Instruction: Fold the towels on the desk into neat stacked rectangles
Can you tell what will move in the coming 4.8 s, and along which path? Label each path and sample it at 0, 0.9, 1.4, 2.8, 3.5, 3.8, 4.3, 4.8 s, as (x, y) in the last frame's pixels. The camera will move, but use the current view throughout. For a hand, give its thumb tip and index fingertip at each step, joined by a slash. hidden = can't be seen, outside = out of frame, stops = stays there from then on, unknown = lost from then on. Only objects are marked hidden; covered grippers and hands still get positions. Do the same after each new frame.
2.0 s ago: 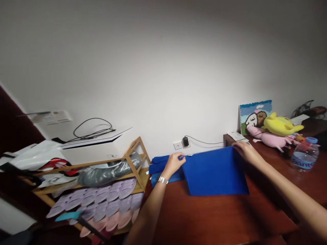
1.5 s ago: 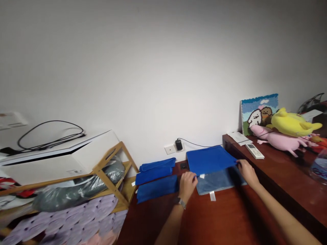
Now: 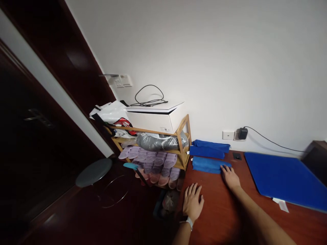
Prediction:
light blue towel: (211, 165) (225, 214) (228, 223) outside outside outside hidden hidden
left hand: (200, 196)/(202, 185) outside outside (174, 170)/(176, 168) (146, 173)/(145, 170) (143, 181)/(142, 177) (294, 237)/(281, 218) outside
right hand: (225, 173)/(221, 166) outside/(231, 236) outside outside unknown

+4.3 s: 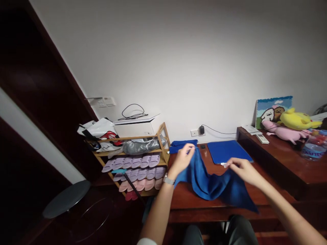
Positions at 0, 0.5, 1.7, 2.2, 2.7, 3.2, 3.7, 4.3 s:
light blue towel: (212, 185) (223, 193) (212, 168) (213, 186) (207, 178) (207, 180) (206, 174) (206, 174)
left hand: (192, 148)/(193, 148) (211, 168)/(212, 164) (151, 157)/(152, 156) (138, 171)/(138, 170) (169, 168)/(168, 166) (173, 193)/(172, 186) (172, 178)/(172, 174) (172, 180)/(172, 174)
right hand: (229, 162)/(228, 166) (210, 155)/(215, 161) (268, 144)/(274, 147) unknown

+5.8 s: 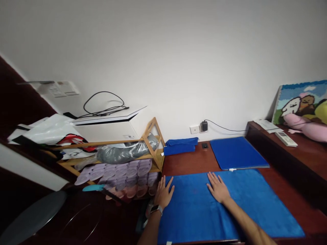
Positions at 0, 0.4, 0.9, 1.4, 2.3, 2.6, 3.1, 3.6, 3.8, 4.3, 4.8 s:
left hand: (173, 185)/(172, 176) (172, 185)/(170, 176) (173, 186)/(170, 176) (173, 185)/(170, 176) (173, 186)/(170, 176) (172, 185)/(171, 176) (173, 185)/(171, 176) (173, 185)/(171, 175) (173, 185)/(171, 175) (173, 187)/(172, 179) (172, 215)/(172, 201)
right hand: (208, 183)/(208, 173) (254, 178)/(255, 170) (233, 177)/(234, 169) (241, 180)/(241, 171) (212, 184)/(211, 174) (246, 180)/(247, 171) (255, 178)/(256, 170) (206, 190)/(206, 179) (245, 183)/(246, 174) (252, 184)/(253, 175) (230, 208)/(228, 194)

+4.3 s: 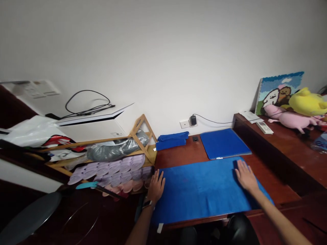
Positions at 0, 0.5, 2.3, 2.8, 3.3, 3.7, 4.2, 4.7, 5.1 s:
light blue towel: (204, 190) (204, 190) (207, 188) (196, 194) (179, 202) (162, 207) (153, 212) (159, 206) (161, 206)
left hand: (164, 179)/(163, 172) (164, 203)/(164, 191) unknown
right hand: (234, 170)/(236, 162) (215, 192)/(214, 180) (242, 159)/(239, 155) unknown

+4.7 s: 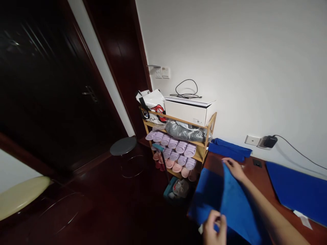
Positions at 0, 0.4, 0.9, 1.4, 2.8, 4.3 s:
light blue towel: (231, 208) (220, 206) (227, 211) (259, 229) outside (240, 215)
left hand: (221, 217)/(225, 223) (189, 208)/(189, 211) (191, 213)/(191, 211) (209, 195)/(207, 193) (272, 232)/(251, 209) (238, 212)/(241, 201)
right hand: (224, 160)/(222, 161) (204, 170)/(202, 167) (218, 171)/(215, 170) (303, 197)/(288, 187) unknown

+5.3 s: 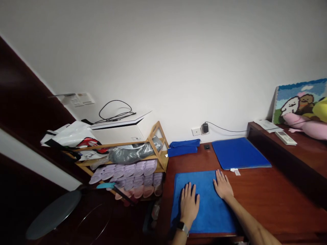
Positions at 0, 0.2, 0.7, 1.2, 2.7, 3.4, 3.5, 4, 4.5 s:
left hand: (197, 195)/(196, 184) (209, 184)/(209, 175) (183, 182)/(179, 174) (185, 181)/(183, 172) (200, 188)/(199, 177) (188, 194)/(185, 183) (188, 193)/(185, 182) (195, 193)/(194, 181) (188, 201)/(184, 189)
right hand: (214, 179)/(216, 171) (214, 180)/(217, 171) (214, 180)/(217, 171) (215, 179)/(217, 171) (218, 187)/(219, 178) (218, 188)/(220, 179) (219, 191)/(221, 181) (220, 196)/(220, 185) (220, 197)/(221, 186)

